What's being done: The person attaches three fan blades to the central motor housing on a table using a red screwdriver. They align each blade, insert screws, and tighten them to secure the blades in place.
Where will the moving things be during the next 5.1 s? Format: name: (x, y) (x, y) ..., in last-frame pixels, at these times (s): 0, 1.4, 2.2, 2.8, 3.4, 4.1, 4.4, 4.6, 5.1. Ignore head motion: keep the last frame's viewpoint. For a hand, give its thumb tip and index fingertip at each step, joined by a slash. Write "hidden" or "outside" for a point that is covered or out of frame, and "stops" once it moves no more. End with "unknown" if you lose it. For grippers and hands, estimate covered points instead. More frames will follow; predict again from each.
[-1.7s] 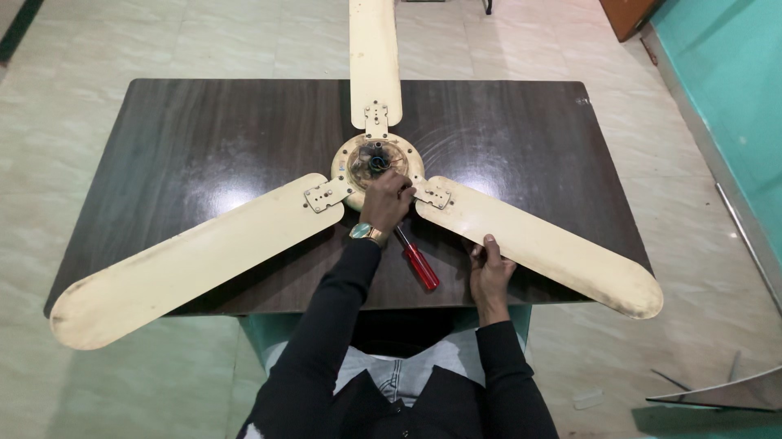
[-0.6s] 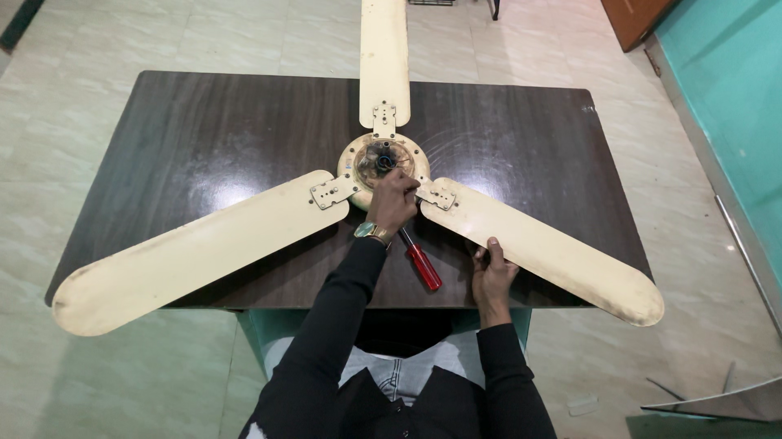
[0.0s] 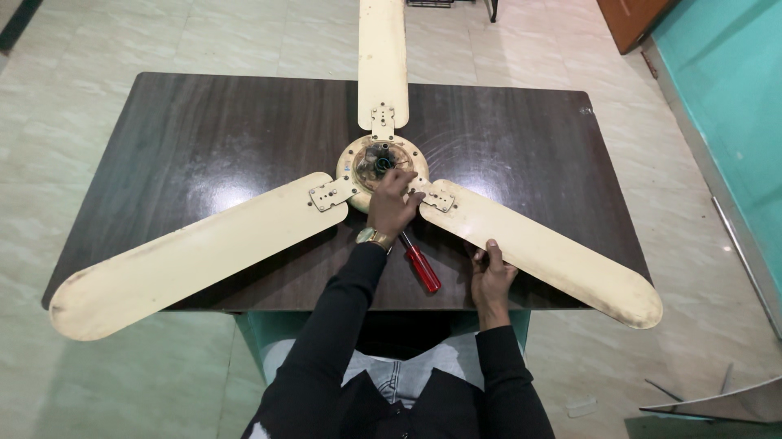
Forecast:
left hand: (417, 195)/(414, 176) (414, 192)/(417, 163) (411, 192)/(415, 162) outside unknown

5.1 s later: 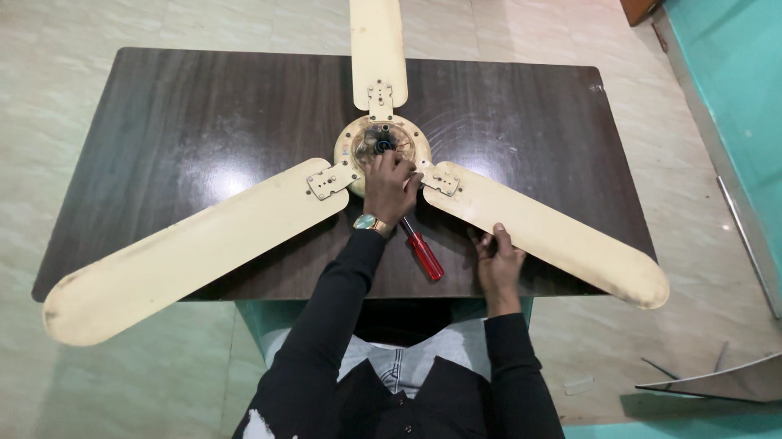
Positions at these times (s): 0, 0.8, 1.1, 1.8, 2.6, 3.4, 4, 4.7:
small metal screw: (372, 254) (372, 254) (372, 254) (372, 254) (419, 170) hidden hidden hidden
left hand: (419, 176)/(413, 171) (419, 176)/(413, 172) (420, 177)/(413, 171) (381, 202)/(387, 183) (415, 179)/(419, 173) (426, 164)/(425, 163) (422, 166)/(427, 162) (427, 165)/(427, 151)

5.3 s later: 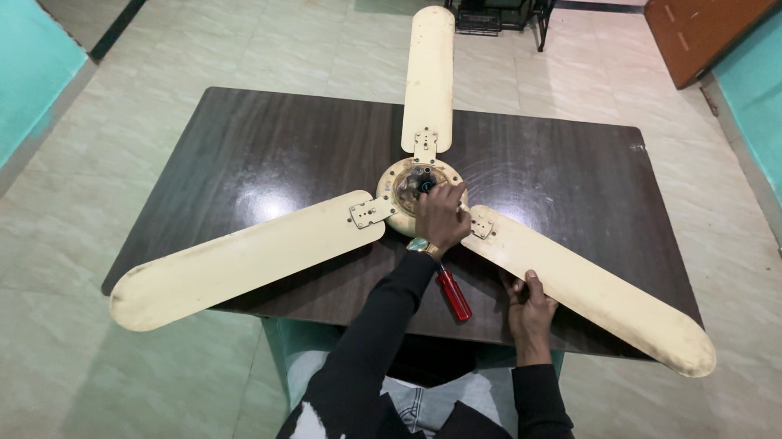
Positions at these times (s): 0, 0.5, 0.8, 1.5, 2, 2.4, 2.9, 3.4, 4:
left hand: (462, 208)/(462, 186) (466, 202)/(465, 183) (464, 205)/(465, 184) (464, 203)/(461, 180) (461, 205)/(465, 180) (459, 207)/(467, 179) (460, 210)/(474, 194) (460, 208)/(462, 204) (458, 208)/(464, 203)

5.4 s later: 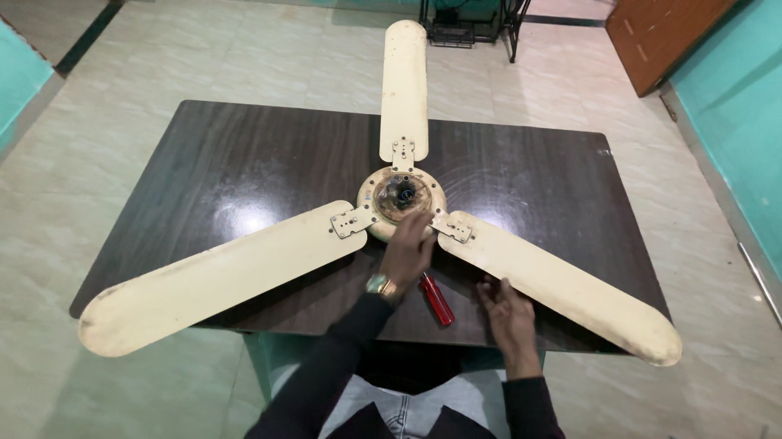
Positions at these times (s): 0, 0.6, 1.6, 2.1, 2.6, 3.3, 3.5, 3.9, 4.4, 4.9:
red-handled screwdriver: (433, 293) (435, 291) (449, 193) (439, 196) (435, 193) (432, 193) stops
left hand: (431, 238)/(431, 214) (382, 268)/(368, 236) (385, 270)/(380, 237) (376, 286)/(379, 237) (379, 287)/(378, 237) (382, 284)/(382, 238) (382, 285)/(383, 238) (384, 289)/(383, 238) (381, 290)/(386, 241) (392, 279)/(388, 240)
right hand: (506, 280)/(502, 275) (440, 299)/(450, 290) (446, 189)/(467, 166) (438, 190)/(453, 170) (426, 191)/(445, 167) (433, 190)/(446, 174) (423, 191)/(445, 174) (432, 194)/(447, 176) (438, 192)/(446, 178) (434, 190)/(439, 174)

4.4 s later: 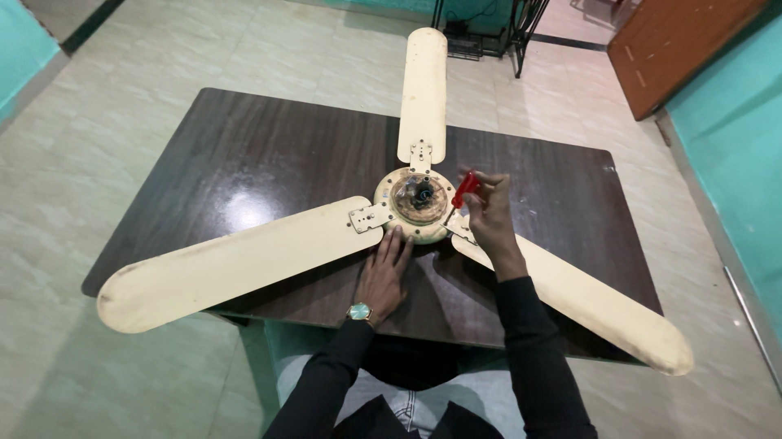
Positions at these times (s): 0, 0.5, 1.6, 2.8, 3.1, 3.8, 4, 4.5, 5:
red-handled screwdriver: (461, 196) (457, 198) (473, 190) (469, 183) (472, 185) (472, 187) (476, 188) (482, 248) (465, 291)
left hand: (399, 287)/(409, 238) (412, 276)/(412, 237) (411, 278)/(413, 236) (403, 285)/(411, 236) (408, 285)/(412, 235) (417, 282)/(411, 236) (416, 282)/(412, 236) (413, 281)/(408, 235) (410, 276)/(407, 234)
right hand: (468, 193)/(477, 180) (462, 191)/(470, 175) (467, 190)/(488, 164) (466, 181)/(482, 163) (475, 181)/(491, 163) (473, 181)/(489, 165) (474, 186)/(495, 170) (489, 250)/(521, 242) (478, 298)/(484, 288)

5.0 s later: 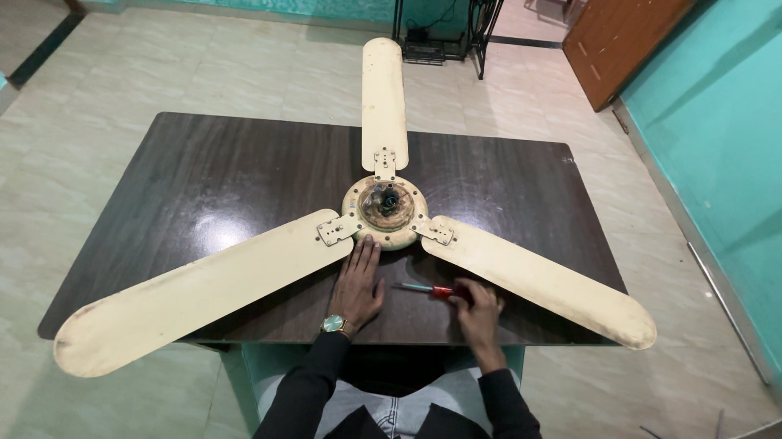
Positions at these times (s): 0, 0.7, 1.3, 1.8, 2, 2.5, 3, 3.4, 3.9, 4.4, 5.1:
left hand: (381, 283)/(375, 241) (288, 278)/(300, 272) (285, 279)/(300, 274) (287, 276)/(302, 271) (287, 272)/(303, 268) (286, 262)/(302, 263) (284, 272)/(297, 267) (282, 277)/(296, 269) (283, 276)/(300, 270) stops
right hand: (451, 298)/(456, 287) (511, 282)/(499, 279) (510, 276)/(498, 268) (510, 270)/(497, 266) (510, 270)/(495, 266) (510, 271)/(490, 268) (510, 270)/(497, 265) (512, 272)/(501, 265) (512, 272)/(499, 266) (510, 272)/(500, 266) (512, 280)/(497, 275)

